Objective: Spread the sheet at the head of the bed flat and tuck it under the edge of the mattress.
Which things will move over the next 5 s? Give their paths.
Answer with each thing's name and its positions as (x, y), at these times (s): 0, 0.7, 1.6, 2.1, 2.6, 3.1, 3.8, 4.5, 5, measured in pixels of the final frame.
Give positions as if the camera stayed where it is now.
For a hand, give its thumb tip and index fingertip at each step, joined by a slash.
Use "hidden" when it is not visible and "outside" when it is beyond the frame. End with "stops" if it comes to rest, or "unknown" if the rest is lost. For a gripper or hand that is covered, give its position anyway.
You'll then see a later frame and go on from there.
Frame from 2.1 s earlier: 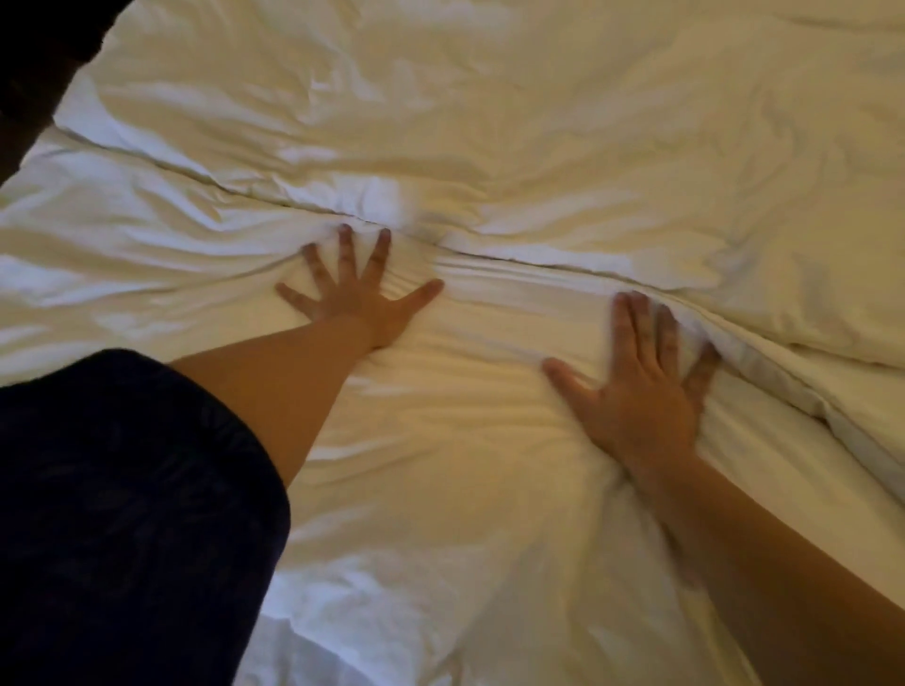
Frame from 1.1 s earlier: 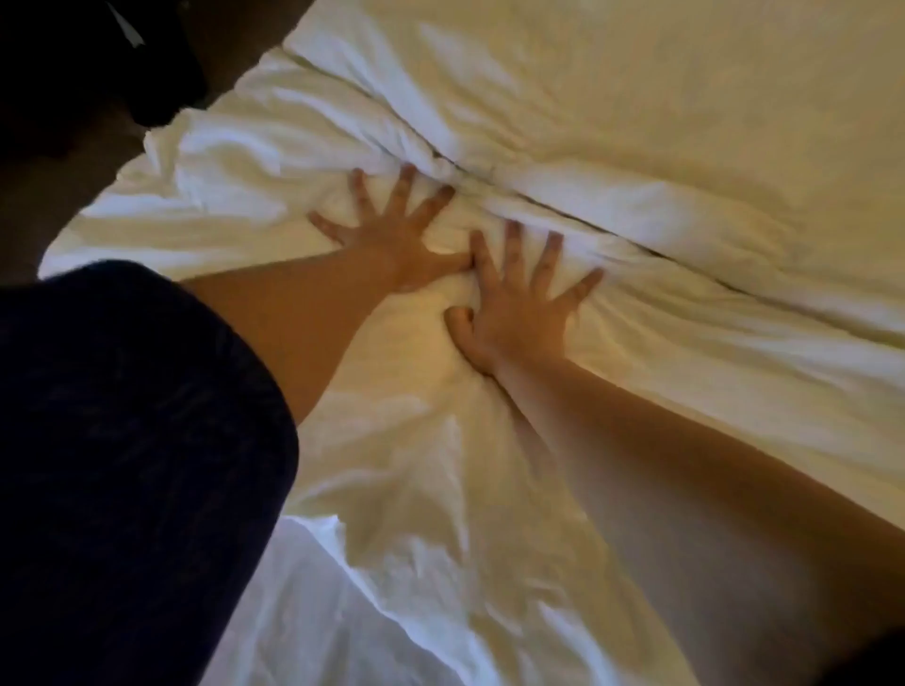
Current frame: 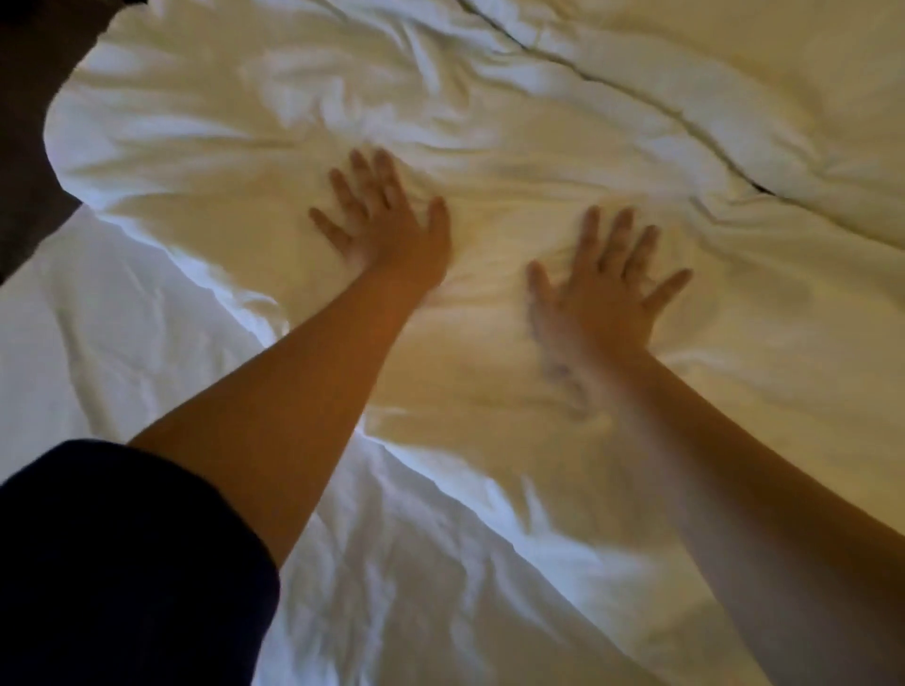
white duvet: (552, 205) (707, 318) outside outside (893, 498) (811, 297) stops
left hand: (433, 198)/(378, 153) (628, 384)/(583, 310) (820, 455)/(800, 372) (707, 580)/(688, 497) (763, 587)/(752, 504) (652, 531)/(591, 428) unknown
right hand: (533, 266)/(598, 216) (678, 431)/(775, 376) (820, 608)/(882, 547) outside (821, 685)/(892, 628) outside unknown

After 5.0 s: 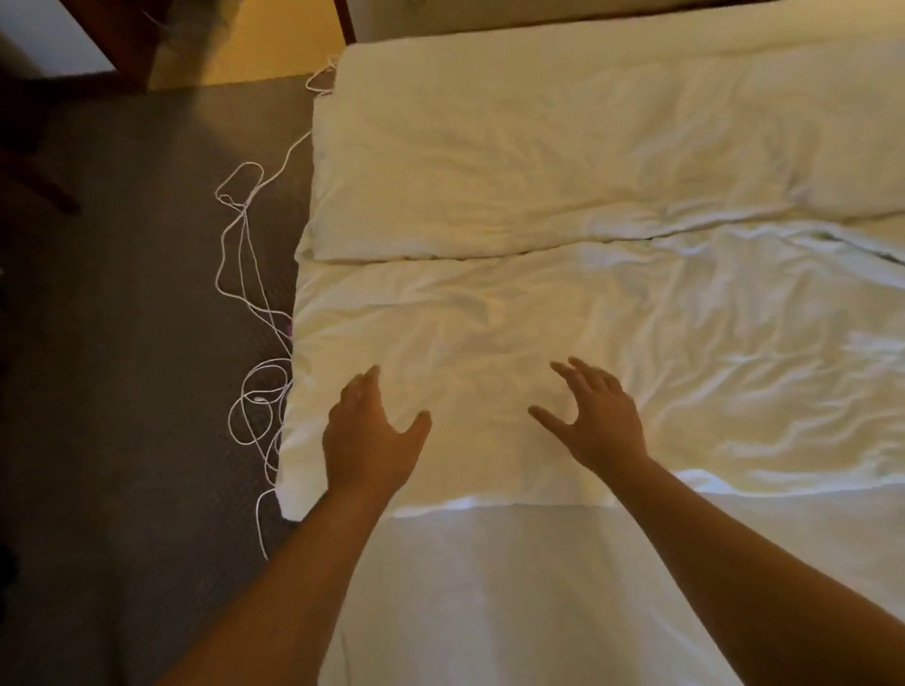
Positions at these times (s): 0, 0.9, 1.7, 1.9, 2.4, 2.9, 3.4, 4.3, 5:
white duvet: (622, 269) (450, 298) (461, 304) (440, 359) (491, 296) (539, 301) (556, 319) (759, 232) (759, 232)
left hand: (424, 406)/(374, 363) (337, 372)/(312, 327) (381, 364)/(371, 328) (362, 434)/(359, 394) (386, 357)/(380, 311) (481, 316)/(472, 271) (556, 448)/(540, 389) unknown
right hand: (531, 408)/(553, 363) (380, 374)/(404, 350) (384, 363)/(394, 330) (369, 461)/(374, 418) (490, 371)/(515, 339) (613, 307)/(649, 285) (576, 452)/(593, 400) unknown

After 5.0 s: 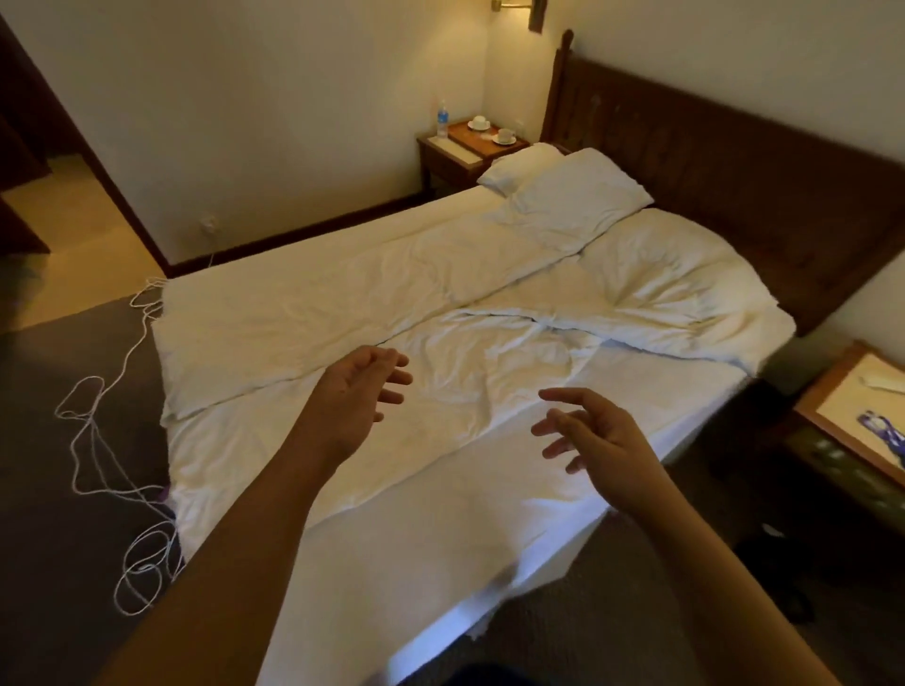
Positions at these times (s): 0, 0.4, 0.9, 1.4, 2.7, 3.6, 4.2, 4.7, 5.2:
white duvet: (460, 318) (460, 318) (460, 318) (460, 318) (675, 269) (672, 211) (639, 209) (633, 218) (636, 231)
left hand: (388, 350)/(407, 363) (634, 328)/(641, 329) (805, 277)/(806, 280) (821, 212)/(827, 216) (743, 304)/(746, 304) (701, 224)/(708, 221) (652, 212)/(658, 210) (623, 205)/(616, 209) (626, 216)/(621, 212)
right hand: (556, 412)/(541, 396) (815, 404)/(799, 386) outside outside (760, 322)/(758, 333) (728, 219)/(735, 215) (715, 191)/(714, 197) (666, 187)/(669, 197) (653, 211)/(659, 210)

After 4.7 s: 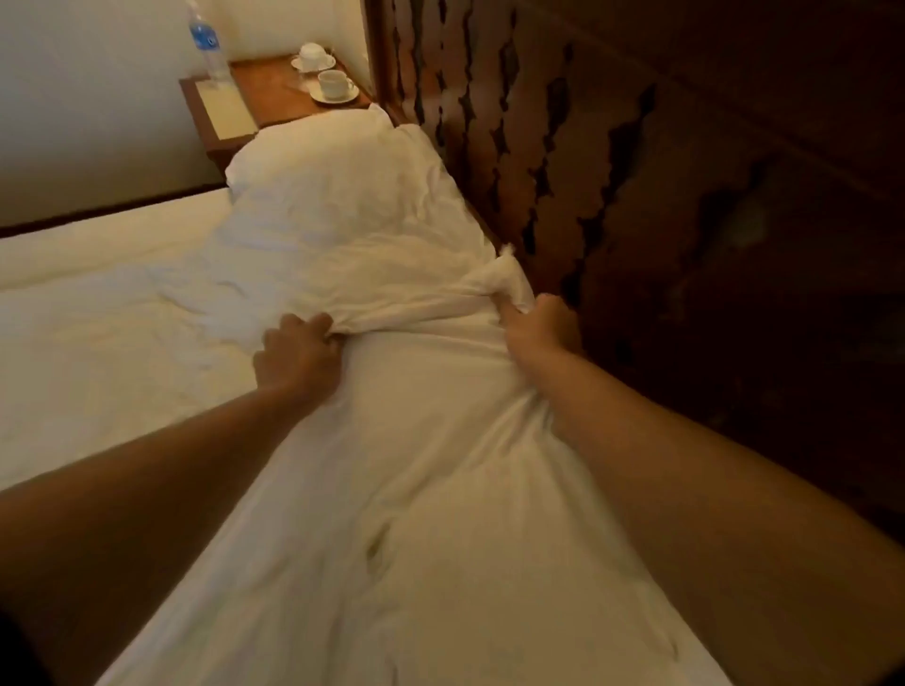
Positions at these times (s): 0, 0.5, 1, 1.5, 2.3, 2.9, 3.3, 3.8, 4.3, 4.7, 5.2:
white duvet: (375, 382) (426, 392) (393, 364) (341, 410) (343, 485) (299, 415) (309, 386) (293, 398) (329, 353) (140, 505) (44, 548)
left hand: (343, 335)/(335, 339) (404, 348)/(399, 329) (518, 382)/(509, 338) (471, 448)/(449, 398) (513, 572)/(473, 506) (398, 418)/(390, 402) (420, 374)/(396, 357) (413, 400)/(402, 379) (383, 367)/(353, 361) (252, 503)/(275, 482) outside
right hand: (501, 287)/(524, 313) (492, 336)/(521, 329) (499, 431)/(531, 385) (465, 493)/(484, 434) (524, 579)/(537, 507) (445, 449)/(451, 396) (438, 382)/(473, 342) (409, 382)/(407, 362) (436, 350)/(478, 329) (259, 503)/(257, 446) (61, 510)/(74, 491)

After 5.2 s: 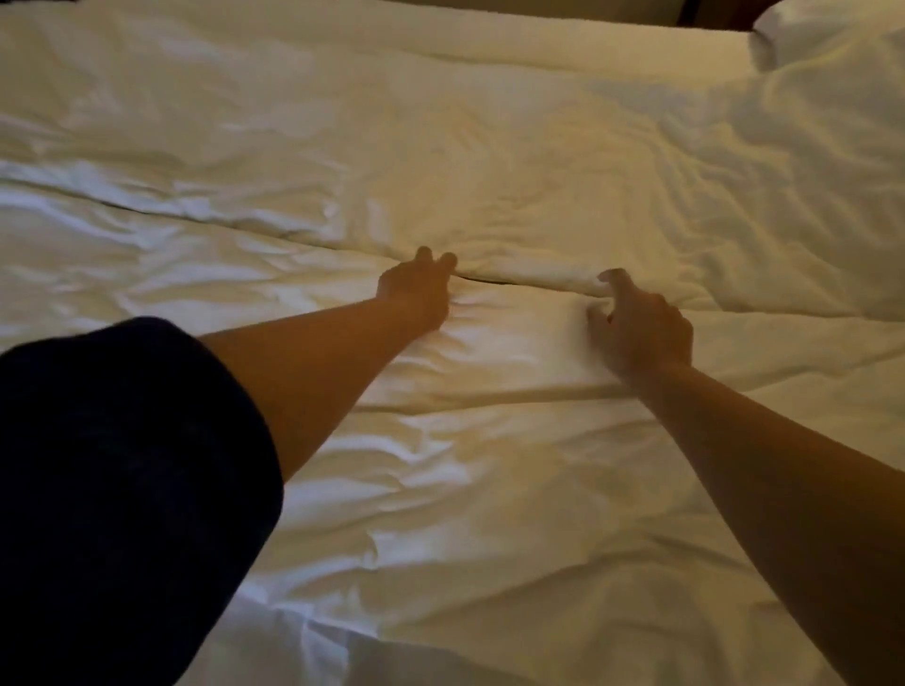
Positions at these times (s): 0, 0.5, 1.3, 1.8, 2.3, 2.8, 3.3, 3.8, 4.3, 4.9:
white duvet: (495, 318) (458, 293) (491, 363) (568, 399) (640, 315) (692, 330) (729, 381) (467, 271) stops
left hand: (441, 284)/(446, 263) (514, 390)/(506, 340) (502, 553)/(503, 487) (425, 495)/(392, 443) (586, 394)/(594, 312) (601, 351)/(568, 300) (706, 549)/(697, 467) outside/(541, 632) unknown
right hand: (595, 305)/(598, 292) (509, 398)/(525, 347) (511, 573)/(529, 508) (658, 603)/(700, 541) (639, 381)/(676, 318) (750, 372)/(807, 329) outside outside unknown

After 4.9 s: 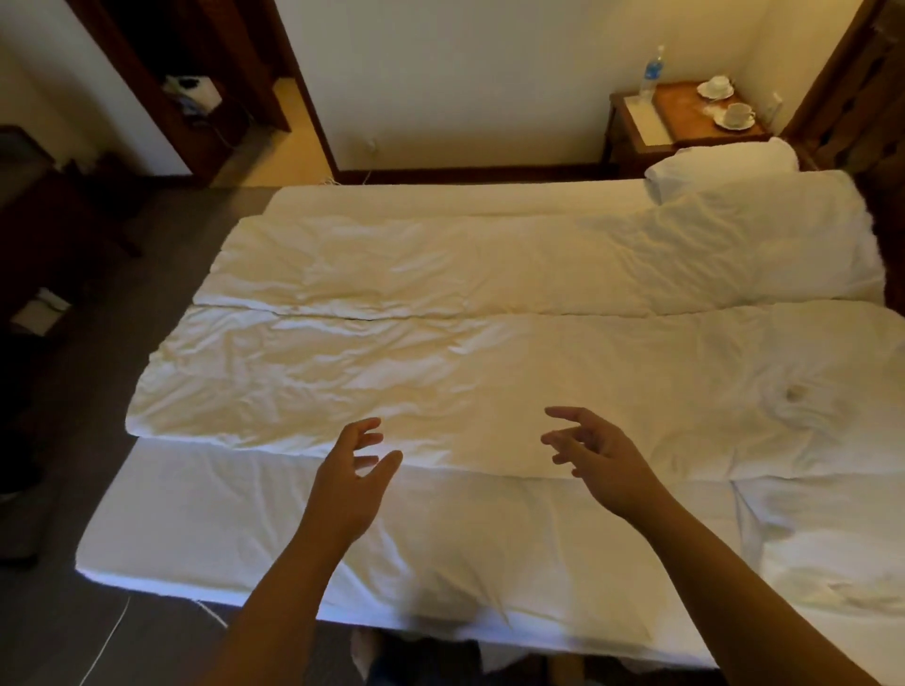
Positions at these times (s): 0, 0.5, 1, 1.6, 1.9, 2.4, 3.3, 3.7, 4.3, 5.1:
white duvet: (502, 322) (502, 322) (502, 322) (396, 325) (405, 326) (414, 332) (486, 331) stops
left hand: (398, 451)/(382, 419) (251, 406)/(246, 378) (350, 410)/(337, 380) (374, 352)/(363, 332) (387, 349)/(385, 329) (372, 356)/(357, 343) (183, 428)/(193, 423) (23, 472)/(30, 460) outside outside
right hand: (548, 433)/(544, 413) (371, 418)/(381, 391) (371, 414)/(386, 385) (404, 359)/(429, 341) (422, 343)/(444, 322) (448, 370)/(467, 356) (293, 428)/(294, 428) (182, 448)/(175, 450) outside outside

